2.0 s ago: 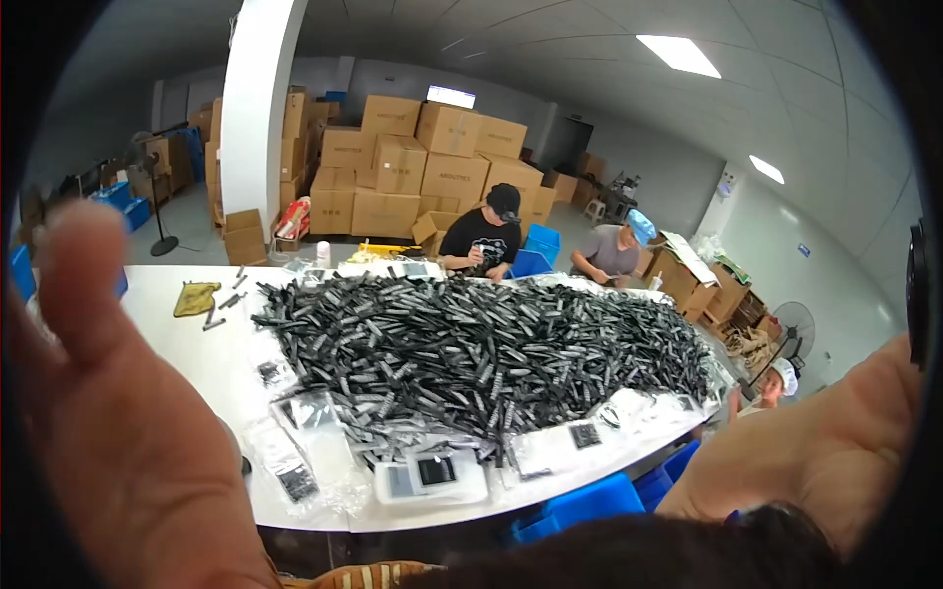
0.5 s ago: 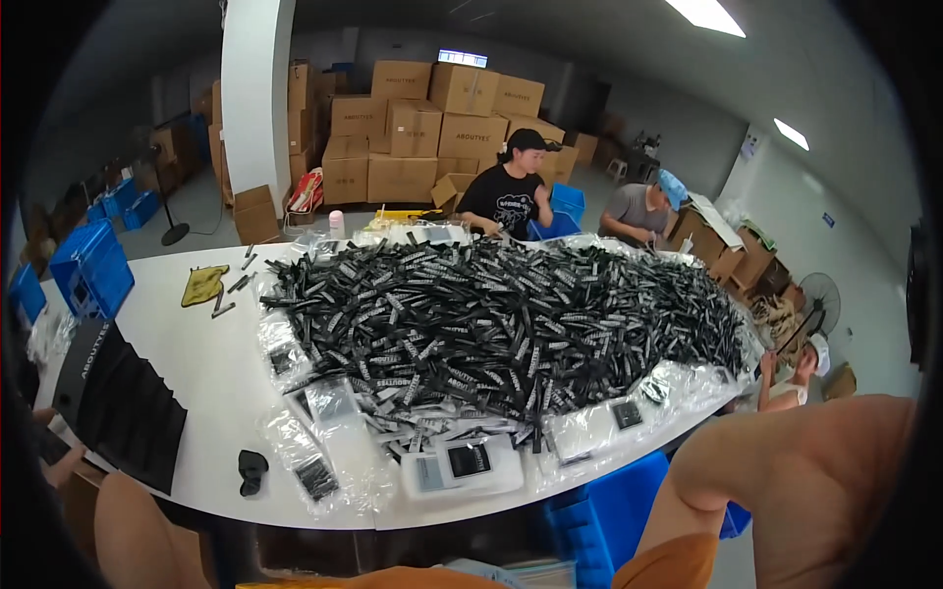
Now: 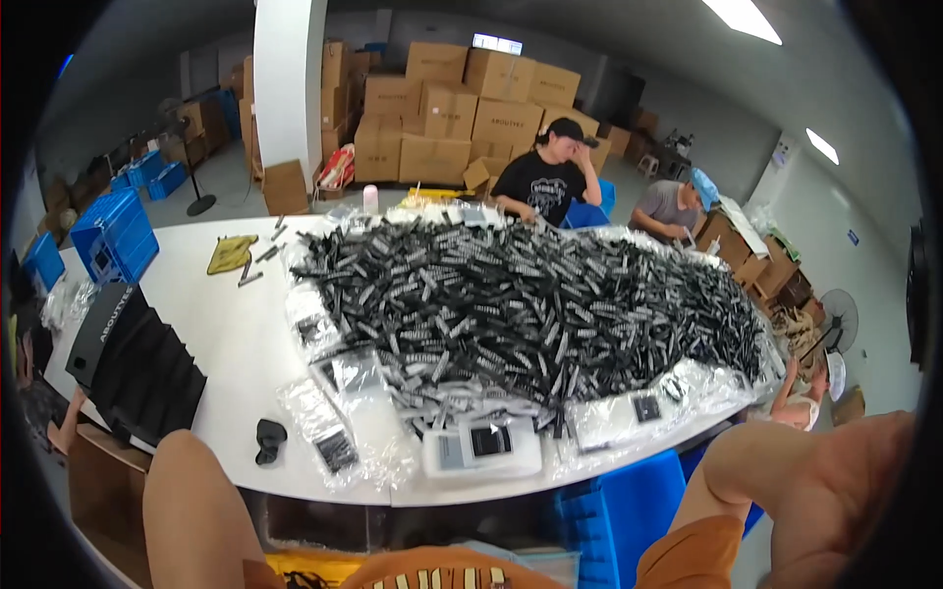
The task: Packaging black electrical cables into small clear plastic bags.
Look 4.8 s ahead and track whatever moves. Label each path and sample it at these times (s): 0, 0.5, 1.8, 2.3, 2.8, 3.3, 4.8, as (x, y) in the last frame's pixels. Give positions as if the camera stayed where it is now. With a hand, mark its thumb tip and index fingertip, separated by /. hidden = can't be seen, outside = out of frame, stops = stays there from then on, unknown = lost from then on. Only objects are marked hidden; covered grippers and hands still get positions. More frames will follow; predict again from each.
clear plastic bag with dark label: (483, 446) (483, 446) (483, 446) (483, 446) (483, 446) (483, 446) (503, 456)
stool with pale blue top: (538, 564) (538, 564) outside outside hidden hidden hidden

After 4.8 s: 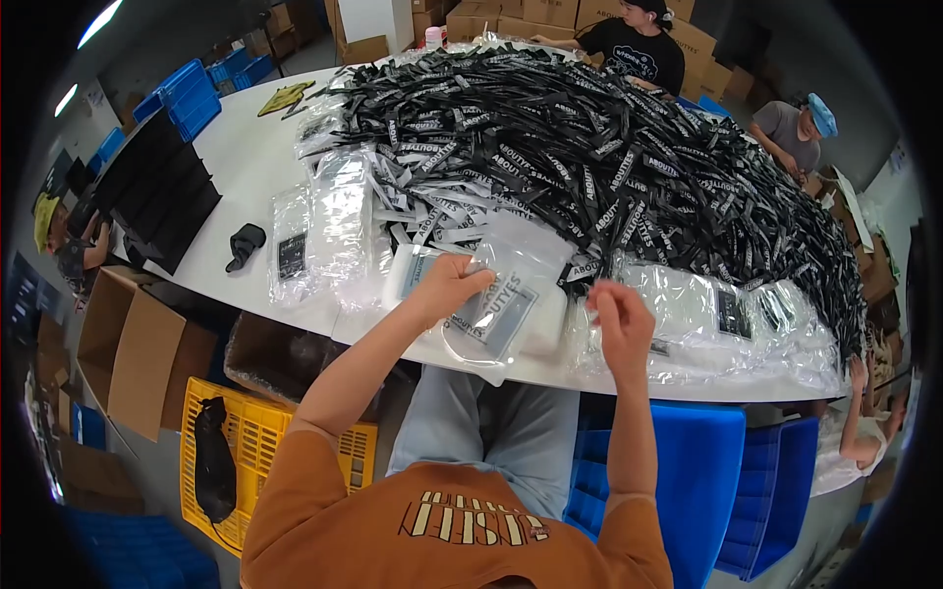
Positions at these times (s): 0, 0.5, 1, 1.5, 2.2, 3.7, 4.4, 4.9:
clear plastic bag with dark label: (498, 302) (461, 398) (537, 316) (515, 344) (528, 247) (499, 280) (493, 308) (414, 288)
white ABOUTYES strip packet: hidden hidden hidden hidden hidden (492, 270) (490, 315) (542, 185)
left hand: (489, 272)/(489, 281) (469, 379)/(467, 369) (492, 366)/(490, 353) (509, 338)/(501, 338) (510, 331)/(508, 307) (493, 285)/(493, 273) (500, 331)/(495, 311) (403, 295)/(405, 288)
right hand: (598, 296)/(594, 286) (523, 398)/(532, 407) (486, 359)/(505, 363) (516, 336)/(534, 347) (562, 302)/(553, 292) (522, 331)/(534, 299) (518, 338)/(514, 323) (581, 225)/(580, 219)

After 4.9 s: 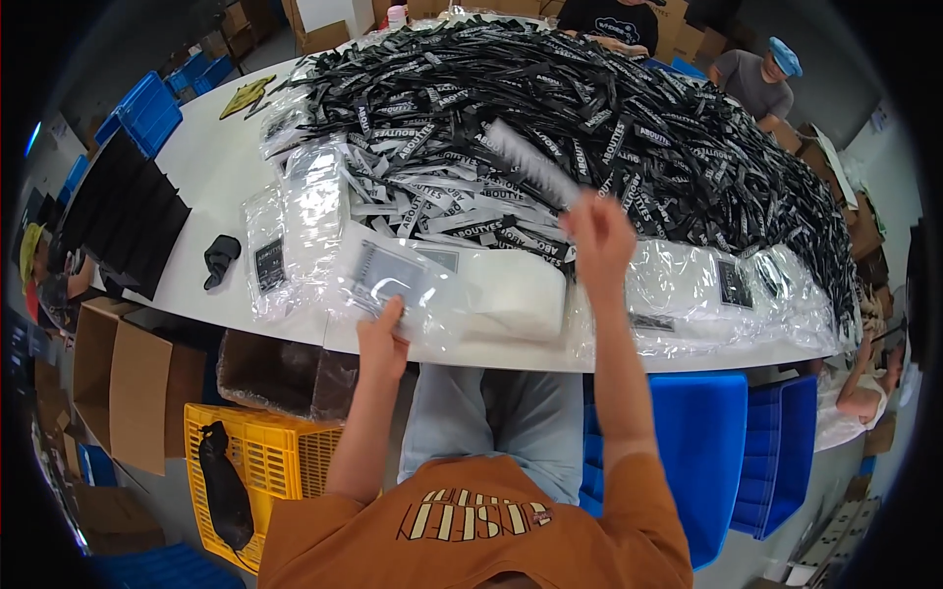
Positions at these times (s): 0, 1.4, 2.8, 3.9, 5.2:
clear plastic bag with dark label: (405, 287) (436, 287) (432, 280) (453, 268) (466, 238)
white ABOUTYES strip packet: (530, 163) (480, 123) stops
black ABOUTYES strip packet: hidden (526, 320) (538, 311) (498, 275) (504, 318)
left hand: (395, 296)/(396, 287) (431, 291)/(434, 280) (434, 292)/(431, 278) (464, 311)/(473, 296) (488, 317)/(516, 280)
right hand: (580, 207)/(578, 199) (546, 330)/(544, 332) (552, 331)/(546, 318) (484, 321)/(491, 321) (522, 340)/(515, 337)

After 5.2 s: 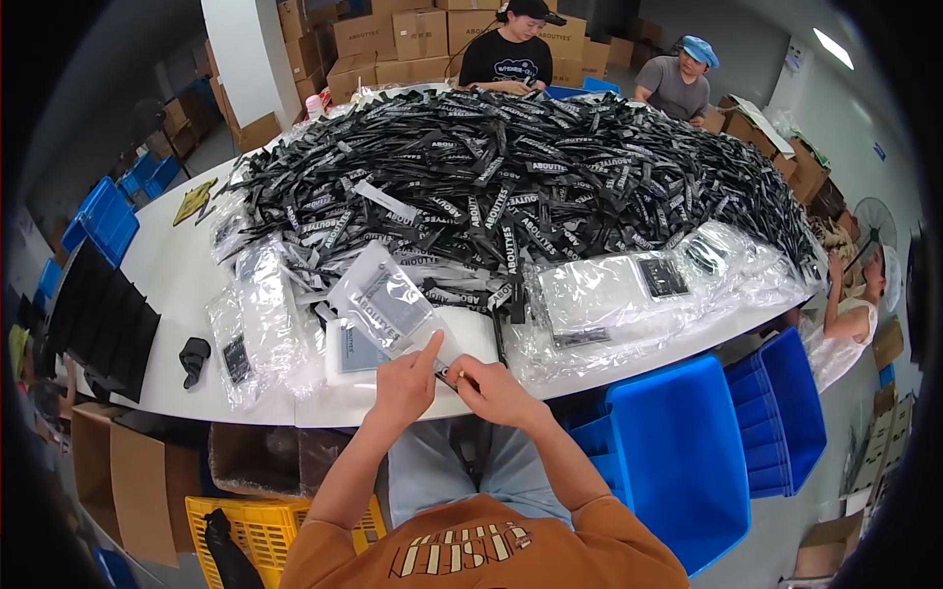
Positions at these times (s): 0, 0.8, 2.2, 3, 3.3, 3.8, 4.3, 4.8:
clear plastic bag with dark label: (389, 306) (403, 328) (425, 365) (425, 442) (432, 429) (432, 446) (448, 444) (606, 436)
black ABOUTYES strip packet: (439, 368) (443, 380) (417, 354) (405, 455) (426, 432) (427, 455) (449, 444) (604, 440)
left hand: (426, 371)/(440, 332) (433, 371)/(440, 334) (428, 379)/(424, 361) (429, 426)/(434, 412) (435, 381)/(437, 385) (448, 402)/(449, 407) (433, 416)/(435, 413) (442, 397)/(425, 401)
right hand: (459, 384)/(453, 383) (456, 382)/(466, 356) (458, 388)/(457, 379) (465, 417)/(469, 422) (473, 377)/(474, 387) (457, 408)/(464, 403) (465, 422)/(473, 418) (643, 411)/(648, 418)

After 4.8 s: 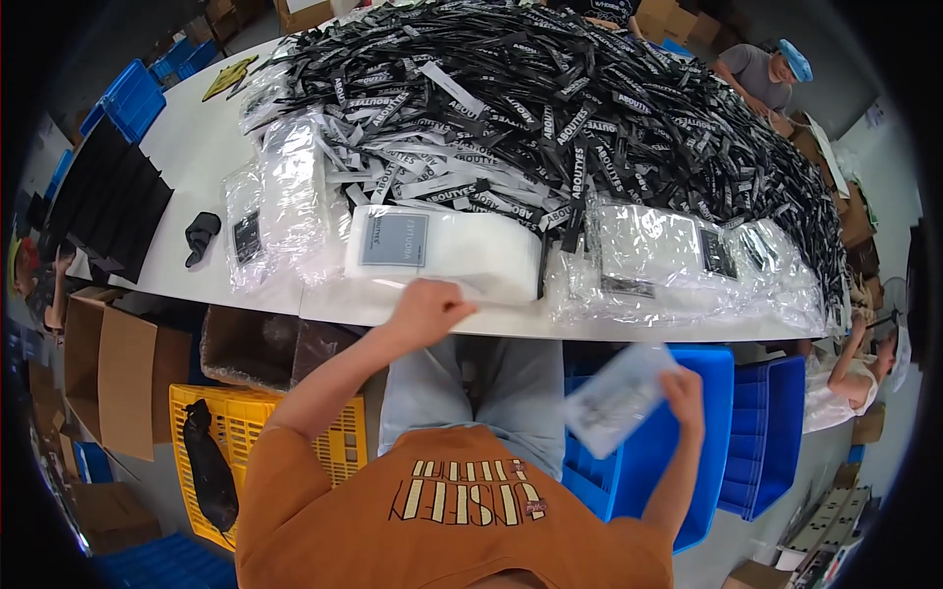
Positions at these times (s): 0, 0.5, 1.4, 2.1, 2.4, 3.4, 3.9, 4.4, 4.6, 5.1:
clear plastic bag with dark label: (622, 398) (642, 441) stops
clear plastic bag with dark label: (439, 247) (439, 247) (439, 247) (446, 254) (444, 263) (460, 276) (411, 199) (413, 233) (412, 247) (432, 244)
black ABOUTYES strip packet: hidden hidden (492, 170) (521, 306) (516, 276) (465, 336) (455, 289) (435, 268) (422, 267) (437, 263)
left hand: (473, 311)/(454, 311) (454, 280)/(451, 245) (456, 288)/(454, 257) (453, 286)/(456, 277) (459, 305)/(465, 296) (450, 295)/(453, 281) (433, 273)/(453, 229) (436, 298)/(445, 248) (448, 311)/(466, 268) (415, 245)/(415, 237)
right hand: (662, 384)/(663, 393) (593, 288)/(598, 285) (492, 172)/(496, 169) (492, 303)/(500, 309) (492, 285)/(495, 303) (466, 330)/(469, 322) (454, 290)/(469, 287) (457, 295)/(462, 282) (454, 299)/(448, 303) (468, 295)/(468, 288)

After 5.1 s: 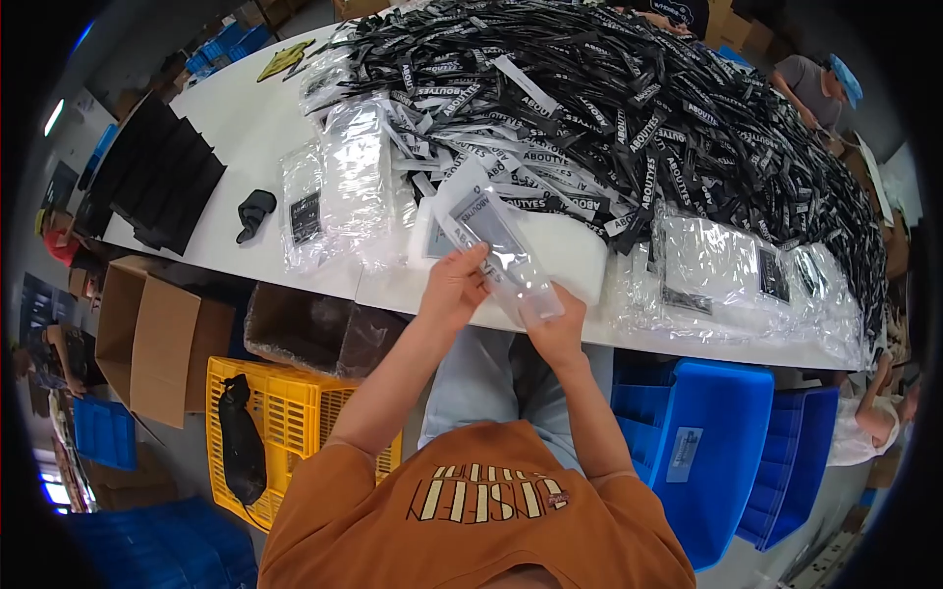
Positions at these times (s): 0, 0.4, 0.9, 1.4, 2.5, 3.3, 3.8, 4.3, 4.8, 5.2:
clear plastic bag with dark label: (495, 243) (507, 251) (515, 258) (506, 352) (529, 381) (689, 405) stops
clear plastic bag with dark label: (548, 247) (548, 247) (548, 247) (548, 247) (548, 247) (548, 247) (548, 247) (548, 247) (548, 247) (492, 236)
black ABOUTYES strip packet: (498, 262) (496, 256) (523, 252) hidden (520, 380) hidden hidden hidden hidden hidden
white ABOUTYES strip packet: hidden hidden hidden hidden hidden hidden hidden (560, 179) (567, 190) (581, 253)
left hand: (478, 242)/(476, 234) (505, 264)/(501, 253) (511, 266)/(505, 256) (507, 349)/(516, 320) (527, 343)/(517, 337) (509, 289)/(511, 260) stops
right hand: (527, 296)/(528, 289) (530, 299)/(533, 288) (543, 300)/(544, 288) (519, 352)/(513, 344) (572, 358)/(576, 360) (536, 208)/(536, 206) (548, 212)/(545, 209) (556, 197)/(560, 189) (566, 187)/(572, 179) (564, 253)/(568, 258)

